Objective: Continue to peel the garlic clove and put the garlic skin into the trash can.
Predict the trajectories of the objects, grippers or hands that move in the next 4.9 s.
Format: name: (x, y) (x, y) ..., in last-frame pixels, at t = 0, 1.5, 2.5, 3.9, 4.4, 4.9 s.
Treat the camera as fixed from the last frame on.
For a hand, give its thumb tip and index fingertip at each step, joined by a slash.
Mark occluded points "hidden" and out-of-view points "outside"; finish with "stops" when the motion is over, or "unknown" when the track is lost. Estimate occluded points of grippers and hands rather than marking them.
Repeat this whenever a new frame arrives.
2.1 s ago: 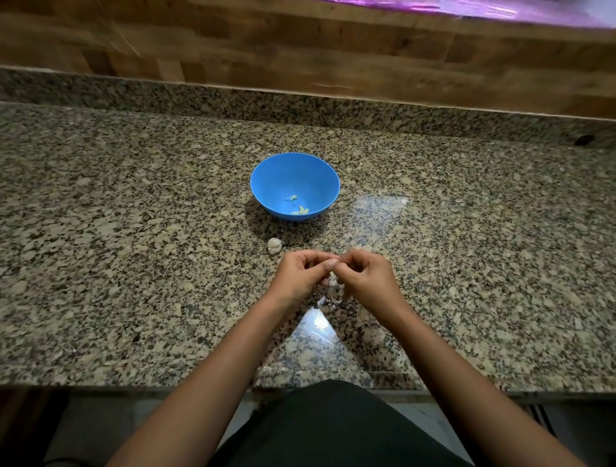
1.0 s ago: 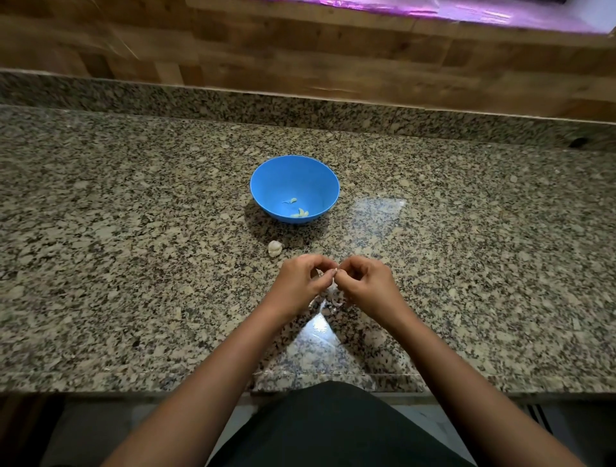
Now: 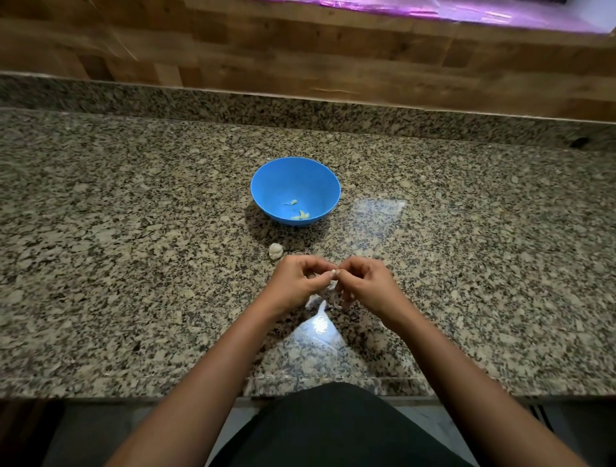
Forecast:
small pale garlic clove: (335, 272) (345, 258) hidden (304, 259) (309, 257) (313, 260)
left hand: (333, 273)/(337, 269) (343, 258)/(344, 256) (276, 259)/(278, 253) (300, 259)/(301, 254) (311, 259)/(311, 254) (314, 258)/(314, 251)
right hand: (334, 272)/(334, 280) (346, 258)/(339, 266) (296, 253)/(302, 253) (305, 260)/(305, 260) (307, 261)/(310, 259) (309, 262)/(312, 259)

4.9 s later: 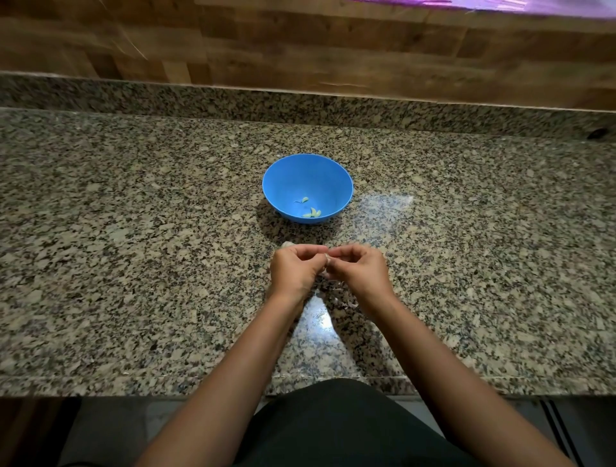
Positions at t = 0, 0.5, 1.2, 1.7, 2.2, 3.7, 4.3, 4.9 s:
small pale garlic clove: (327, 258) (327, 255) (333, 251) (336, 247) (336, 249) (346, 253) stops
left hand: (327, 257)/(328, 250) (322, 255)/(325, 250) (326, 249)/(327, 244) (337, 245)/(334, 243) (334, 244)/(330, 247) (336, 258)/(337, 253) (340, 247)/(339, 245) (342, 252)/(342, 250)
right hand: (323, 260)/(326, 257) (329, 260)/(323, 253) (337, 249)/(331, 248) (337, 251)/(332, 246) (337, 252)/(335, 249) (349, 255)/(342, 256) (344, 253)/(343, 251) (347, 255)/(351, 245)

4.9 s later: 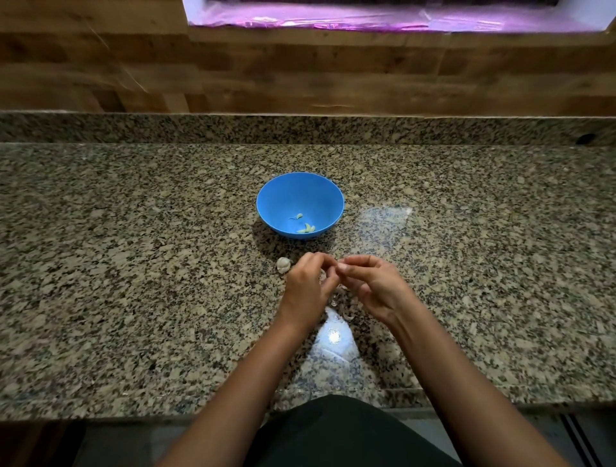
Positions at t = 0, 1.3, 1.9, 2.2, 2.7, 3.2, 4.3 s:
small pale garlic clove: (338, 266) (336, 264) (335, 262) (338, 261) (322, 280) (362, 243) (370, 243)
left hand: (334, 265)/(334, 263) (335, 263)/(334, 263) (334, 259)/(330, 265) (327, 261)/(325, 262) (315, 261)/(330, 258) (338, 260)/(333, 261) (316, 275)/(313, 255)
right hand: (339, 268)/(342, 258) (337, 268)/(340, 257) (336, 265)/(339, 253) (343, 266)/(340, 256) (320, 282)/(322, 276) (364, 248)/(360, 238) (322, 294)/(324, 278)

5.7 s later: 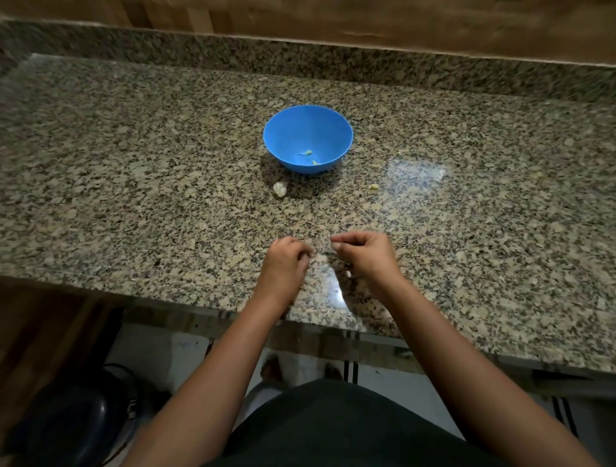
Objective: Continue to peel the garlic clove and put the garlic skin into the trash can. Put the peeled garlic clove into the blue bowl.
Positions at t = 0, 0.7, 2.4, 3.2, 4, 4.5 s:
small pale garlic clove: (373, 187) hidden hidden hidden (377, 187) (368, 171)
papery garlic skins: (335, 246) outside outside hidden hidden hidden
left hand: (307, 250)/(310, 241) outside outside outside (337, 176)/(340, 177) (326, 177)/(329, 179)
right hand: (335, 245)/(331, 240) outside outside (47, 211)/(38, 206) (377, 184)/(378, 176) (367, 168)/(370, 167)

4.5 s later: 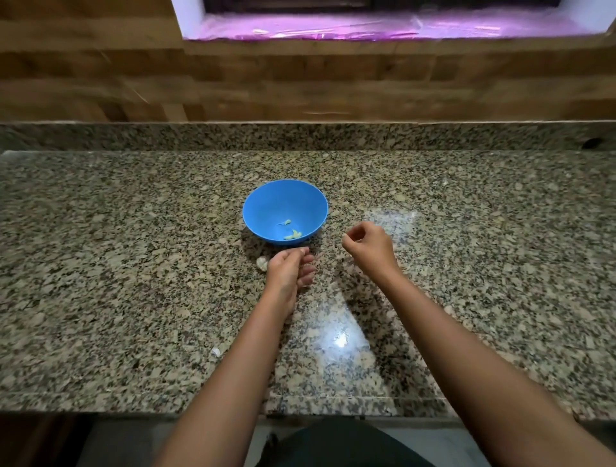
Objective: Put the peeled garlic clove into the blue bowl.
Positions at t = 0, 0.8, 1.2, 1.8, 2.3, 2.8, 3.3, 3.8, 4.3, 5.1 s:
small pale garlic clove: (346, 236) (289, 226) stops
white garlic bulb: (263, 263) (263, 263) (266, 264) (272, 266) (286, 259) (288, 257) (285, 264) (285, 266) (275, 269) (275, 270)
garlic clove with pinkish skin: hidden hidden hidden hidden hidden hidden hidden (303, 253) (316, 292) (316, 298)
left hand: (306, 249)/(309, 251) (300, 254)/(304, 255) (287, 255)/(293, 254) (277, 269)/(269, 258) (288, 262)/(285, 252) (293, 256)/(291, 248) (287, 261)/(290, 256) (283, 266)/(288, 259) (286, 288)/(280, 266) (302, 299)/(303, 287)
right hand: (344, 235)/(347, 234) (347, 246)/(341, 250) (351, 249)/(344, 252) (311, 222)/(305, 214) (298, 248)/(299, 248) (293, 256)/(292, 253) (285, 257)/(289, 257) (303, 256)/(302, 257) (317, 290)/(318, 292) (319, 297)/(321, 296)

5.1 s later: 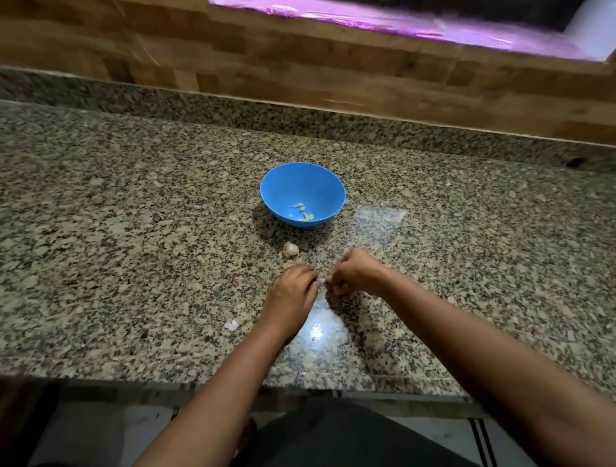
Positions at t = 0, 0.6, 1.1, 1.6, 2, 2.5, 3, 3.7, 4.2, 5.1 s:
garlic clove with pinkish skin: (328, 281) (327, 278) (330, 272) (335, 265) (337, 267) (335, 272) (340, 273) (340, 274) (349, 276) (341, 268)
left hand: (316, 280)/(315, 269) (325, 266)/(323, 277) (330, 258)/(340, 271) (335, 257)/(344, 271) (334, 254)/(343, 270) (327, 258)/(327, 276) (337, 260)/(336, 276) (336, 265)/(335, 280) (345, 270)/(347, 272) (337, 267)/(340, 263)
right hand: (332, 280)/(333, 280) (326, 280)/(325, 284) (335, 270)/(330, 277) (346, 273)/(343, 280) (344, 271)/(341, 278) (337, 272)/(333, 277) (339, 276)/(344, 284) (340, 272)/(337, 270) (346, 276)/(357, 269) (353, 259)/(346, 259)

